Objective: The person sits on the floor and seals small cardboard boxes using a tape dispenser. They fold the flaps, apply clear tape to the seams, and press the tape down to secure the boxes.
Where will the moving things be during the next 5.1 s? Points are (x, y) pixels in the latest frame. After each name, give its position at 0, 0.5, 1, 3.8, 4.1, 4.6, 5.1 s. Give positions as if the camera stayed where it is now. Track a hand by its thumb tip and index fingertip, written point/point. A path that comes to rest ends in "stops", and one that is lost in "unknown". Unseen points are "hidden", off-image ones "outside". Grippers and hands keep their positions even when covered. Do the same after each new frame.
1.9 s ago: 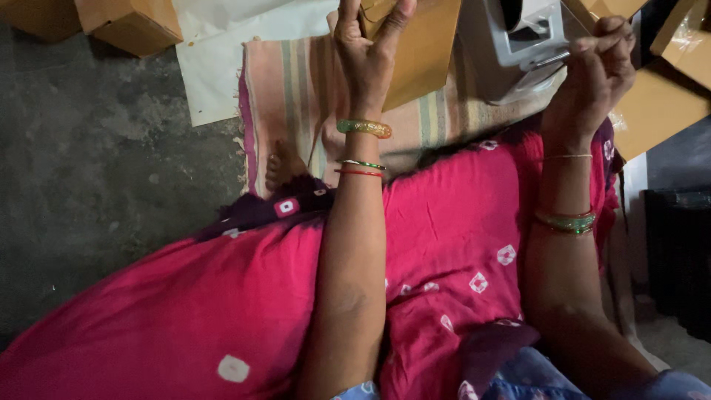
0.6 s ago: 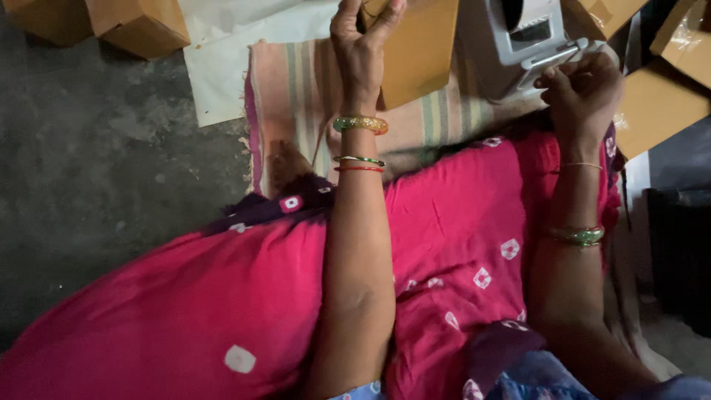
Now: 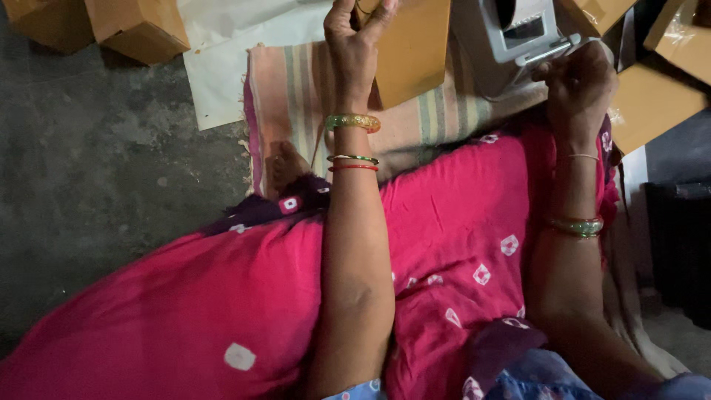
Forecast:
small brown cardboard box: (409, 49) (407, 46) (413, 42) (414, 48) (416, 50) (383, 107) (387, 95)
strip of clear tape: (547, 60) (554, 77) (482, 73) hidden hidden hidden hidden
left hand: outside outside outside (411, 15)/outside (403, 21)/outside (381, 59)/(381, 67) (385, 63)/(374, 73)
right hand: (547, 66)/(562, 70) (561, 77)/(574, 77) (495, 53)/(498, 56) (454, 3)/outside outside (387, 73)/(392, 31) (395, 101)/(412, 44)

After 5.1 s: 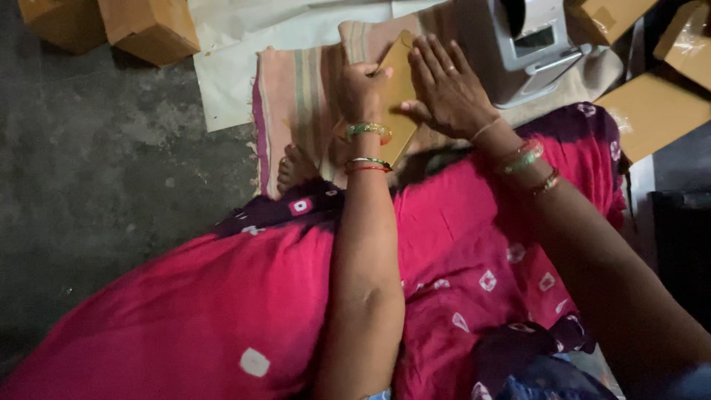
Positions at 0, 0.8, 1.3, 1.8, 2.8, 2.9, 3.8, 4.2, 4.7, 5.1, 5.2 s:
small brown cardboard box: (394, 98) (397, 28) (395, 86) (391, 79) (400, 64) (403, 64) (425, 110) (419, 114) (395, 69) (421, 49) (411, 49)
left hand: (392, 67)/(381, 77) (357, 66)/(346, 41) (398, 108)/(345, 40) (380, 81)/(332, 94) (383, 87)/(359, 65) (393, 85)/(349, 57) (378, 91)/(356, 105) (386, 102)/(351, 102) (369, 65)/(336, 27) (354, 73)/(346, 40) (368, 81)/(349, 49)
right hand: (403, 104)/(420, 49) (487, 68)/(481, 59) (395, 73)/(414, 18) (409, 79)/(436, 22) (419, 60)/(434, 7) (430, 50)/(447, 2) (388, 137)/(412, 74) (418, 108)/(448, 48) (416, 41)/(415, 17) (349, 104)/(353, 40) (374, 81)/(383, 19)

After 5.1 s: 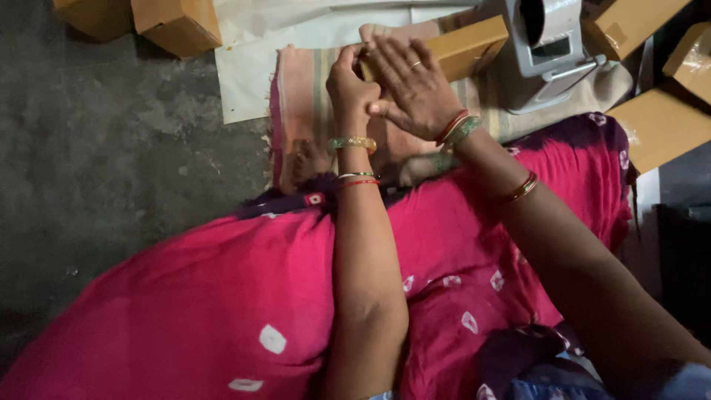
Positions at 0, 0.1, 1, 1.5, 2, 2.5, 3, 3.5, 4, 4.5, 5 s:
small brown cardboard box: (439, 56) (429, 55) (431, 43) (398, 57) (421, 36) (411, 96) (405, 96) (408, 101) (415, 98) (420, 95) (394, 68)
left hand: (371, 77)/(365, 45) (384, 85)/(367, 53) (429, 63)/(411, 39) (417, 66)/(395, 43) (441, 54)/(415, 28) (459, 99)/(435, 76) (332, 86)/(341, 82) (356, 77)/(347, 77) (387, 61)/(345, 38) (381, 32)/(335, 22) (319, 61)/(337, 65)
right hand: (368, 105)/(374, 43) (393, 84)/(404, 25) (455, 81)/(453, 37) (377, 88)/(386, 9) (430, 9)/outside (466, 80)/(469, 53) (482, 49)/(460, 21) (430, 78)/(445, 36) (414, 59)/(426, 21) (436, 60)/(423, 14) (436, 31)/(446, 19)

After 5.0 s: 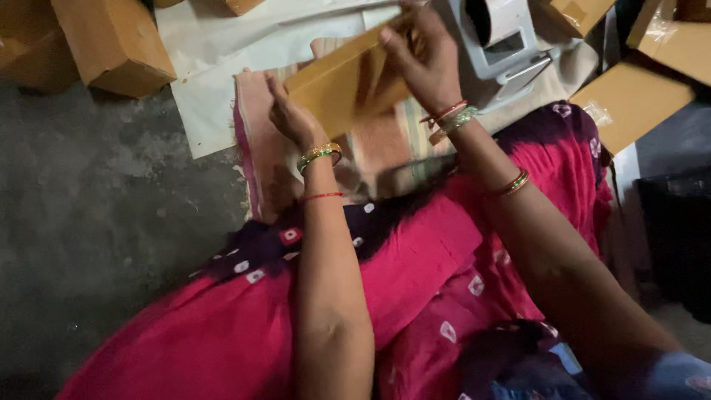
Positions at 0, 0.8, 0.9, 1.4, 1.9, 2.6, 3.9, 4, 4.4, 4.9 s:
small brown cardboard box: (353, 78) (381, 121) (381, 121) (392, 105) (362, 68) (368, 64) (380, 118) (382, 119) (382, 109) (391, 106)
left hand: (276, 78)/(298, 77) (361, 88)/(314, 71) (361, 85)/(314, 67) (315, 91)/(318, 111) (298, 57)/(312, 76) (328, 63)/(320, 51) (345, 88)/(336, 100) (344, 87)/(331, 95) (337, 87)/(318, 99) (335, 84)/(320, 110)
right hand: (386, 41)/(397, 25) (373, 98)/(378, 52) (368, 95)/(374, 53) (341, 142)/(335, 95) (386, 64)/(393, 23) (385, 60)/(377, 28) (369, 99)/(376, 56) (372, 91)/(388, 46) (385, 105)/(415, 47) (416, 110)/(425, 101)

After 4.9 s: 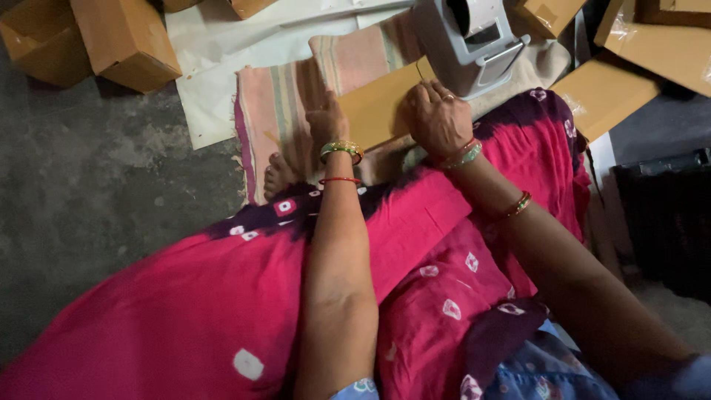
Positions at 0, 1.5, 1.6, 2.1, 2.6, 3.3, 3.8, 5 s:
small brown cardboard box: (383, 106) (372, 80) (373, 79) (369, 39) outside hidden hidden hidden
brown cardboard box with open end flap: (658, 47) (658, 47) (658, 47) (658, 47) (658, 47) (658, 47) (658, 47) (380, 17)
taped brown cardboard box: (549, 14) (549, 14) (549, 14) (549, 14) (549, 14) (558, 5) (571, 4) outside
left hand: (330, 88)/(316, 115) (316, 88)/(308, 93) (324, 89)/(322, 98) (307, 54)/(299, 47) (413, 67)/(410, 72) (432, 91)/(431, 91) (430, 89)/(430, 91) (296, 43)/(278, 53)
right hand: (407, 103)/(415, 95) (410, 86)/(422, 54) (406, 89)/(417, 55) (425, 57)/(458, 10) outside (528, 31)/outside (562, 27)/outside (428, 2)/outside

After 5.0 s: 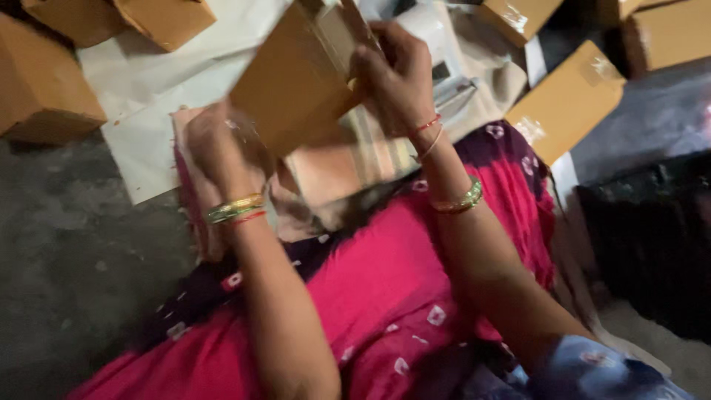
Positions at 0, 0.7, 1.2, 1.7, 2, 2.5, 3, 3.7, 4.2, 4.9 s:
brown cardboard box with open end flap: (302, 80) (326, 78) (359, 84) (335, 115) (338, 122) (330, 121) (336, 109) (361, 103) (332, 103) (328, 110)
left hand: (217, 100)/(206, 102) (346, 127)/(256, 57) (365, 154)/(299, 63) (315, 114)/(318, 106) (314, 118)/(330, 111) (318, 120)/(321, 106) (378, 148)/(342, 88) (377, 166)/(337, 90) (296, 111)/(292, 83) (274, 94)/(259, 58)
right hand: (363, 48)/(363, 35) (375, 54)/(366, 51) (349, 135)/(342, 75) (360, 68)/(366, 42) (371, 58)/(359, 40) (326, 99)/(347, 51) (340, 124)/(351, 44) (369, 96)/(355, 45) (373, 63)/(366, 34) (370, 77)/(360, 40)

